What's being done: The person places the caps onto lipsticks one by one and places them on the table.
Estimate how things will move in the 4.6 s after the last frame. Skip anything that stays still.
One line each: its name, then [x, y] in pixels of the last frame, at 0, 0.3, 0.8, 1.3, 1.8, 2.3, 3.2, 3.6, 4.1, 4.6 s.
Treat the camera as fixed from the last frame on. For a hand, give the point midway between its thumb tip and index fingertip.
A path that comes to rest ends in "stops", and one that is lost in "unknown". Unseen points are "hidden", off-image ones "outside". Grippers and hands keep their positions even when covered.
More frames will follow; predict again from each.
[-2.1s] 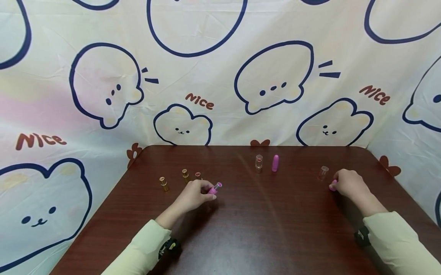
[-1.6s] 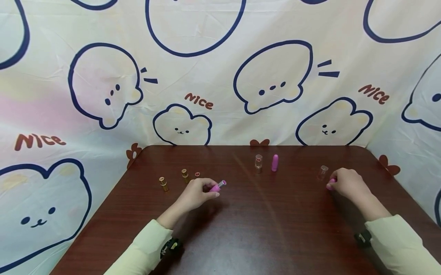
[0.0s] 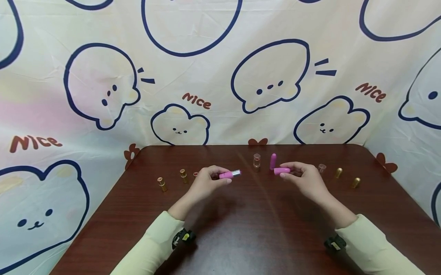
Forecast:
pink lipstick base: [229, 175] [232, 173] [235, 172] [237, 172] [240, 174] [240, 176] [240, 178] [246, 174] [258, 168] [270, 162]
pink lipstick cap: [282, 171] [276, 170] [264, 172] [260, 173] [256, 174] [253, 176] [253, 177] [259, 172] [270, 167] [281, 161]
left hand: [226, 177] [228, 176] [231, 173] [234, 173] [237, 175] [238, 176] [240, 178] [233, 178] [217, 182] [203, 189]
right hand: [276, 171] [271, 170] [259, 173] [253, 174] [249, 175] [247, 177] [247, 178] [252, 173] [264, 166] [275, 159]

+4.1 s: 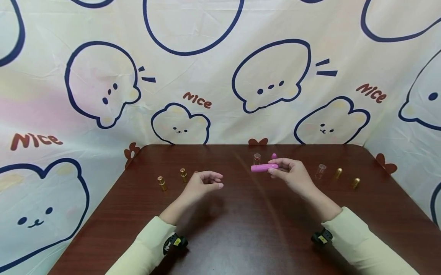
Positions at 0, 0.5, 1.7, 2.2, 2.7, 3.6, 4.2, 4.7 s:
pink lipstick base: [258, 168] [270, 162] [277, 172] stops
pink lipstick cap: [271, 167] [282, 160] [281, 163] stops
silver lipstick base: [196, 173] [196, 173] [196, 179] [198, 178] [198, 178] [199, 178] [202, 179] [205, 180]
left hand: [218, 182] [203, 188] [194, 181] [197, 183] stops
right hand: [264, 166] [275, 159] [274, 167] [272, 167] [271, 167] [288, 166] [310, 162] [318, 166]

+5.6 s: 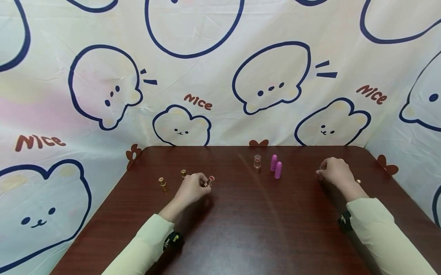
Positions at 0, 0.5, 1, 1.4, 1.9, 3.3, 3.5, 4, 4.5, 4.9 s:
silver lipstick base: [209, 183] [211, 182] [213, 180] [215, 179] [220, 175] [233, 178] [235, 177] [237, 178] [240, 180] [241, 180]
clear lipstick cap: [322, 172] [319, 173] [310, 173] [297, 174] [284, 174] [260, 178] [258, 178] [257, 179] [253, 179] [251, 180]
left hand: [204, 187] [206, 186] [209, 185] [211, 183] [216, 179] [230, 180] [232, 180] [233, 180] [236, 181] [238, 182]
right hand: [315, 172] [312, 172] [303, 172] [294, 173] [281, 173] [257, 178] [256, 179] [255, 179] [251, 180] [250, 181]

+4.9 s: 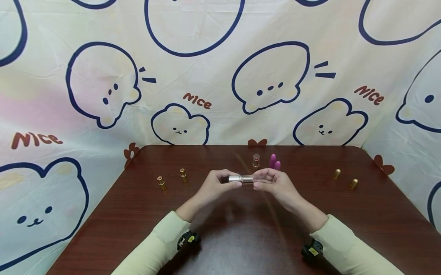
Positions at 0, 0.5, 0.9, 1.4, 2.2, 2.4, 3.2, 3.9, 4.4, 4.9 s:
silver lipstick base: [240, 179] [241, 179] [239, 180] [238, 181] [252, 167] [258, 166] [260, 177] stops
clear lipstick cap: [251, 179] [251, 179] [250, 180] [248, 179] [259, 163] [261, 163] [262, 169] stops
left hand: [237, 181] [238, 181] [237, 182] [234, 185] [207, 191] [195, 195] [162, 199] [149, 192] [152, 188] [157, 185]
right hand: [249, 180] [248, 180] [246, 181] [245, 180] [256, 163] [256, 164] [255, 169] stops

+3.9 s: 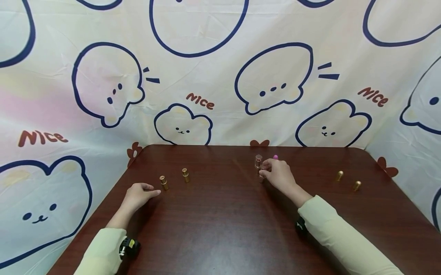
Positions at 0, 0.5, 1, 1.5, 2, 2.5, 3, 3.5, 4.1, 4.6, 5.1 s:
gold lipstick base: [164, 183] [164, 183] [164, 181] [164, 181] [164, 181] [163, 179] [167, 178] [175, 176] [189, 173] [197, 171] [201, 170]
left hand: [151, 191] [154, 187] [159, 185] [160, 186] [160, 186] [159, 187] [161, 185] [171, 182] [183, 178] [191, 177] [196, 174]
right hand: [256, 169] [256, 169] [256, 170] [262, 166] [282, 162] [306, 163] [335, 161] [352, 172] [353, 182] [351, 187] [352, 188]

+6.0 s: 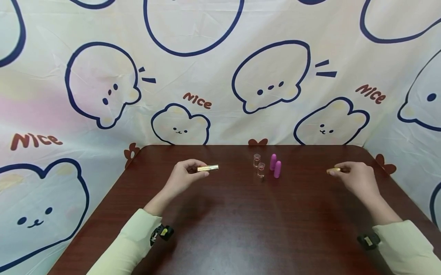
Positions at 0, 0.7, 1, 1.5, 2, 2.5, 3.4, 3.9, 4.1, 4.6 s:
gold lipstick base: [207, 168] [218, 166] [224, 167] [233, 169] [237, 171] [239, 173] [241, 176] [241, 178] stops
gold lipstick cap: [334, 170] [296, 166] [287, 167] [271, 170] [261, 171] [257, 172] [254, 176] [253, 178] stops
left hand: [203, 171] [214, 169] [220, 170] [228, 171] [233, 174] [236, 175] [239, 178] [239, 181] stops
right hand: [328, 170] [291, 165] [282, 166] [266, 170] [257, 171] [251, 173] [249, 177] [248, 178] stops

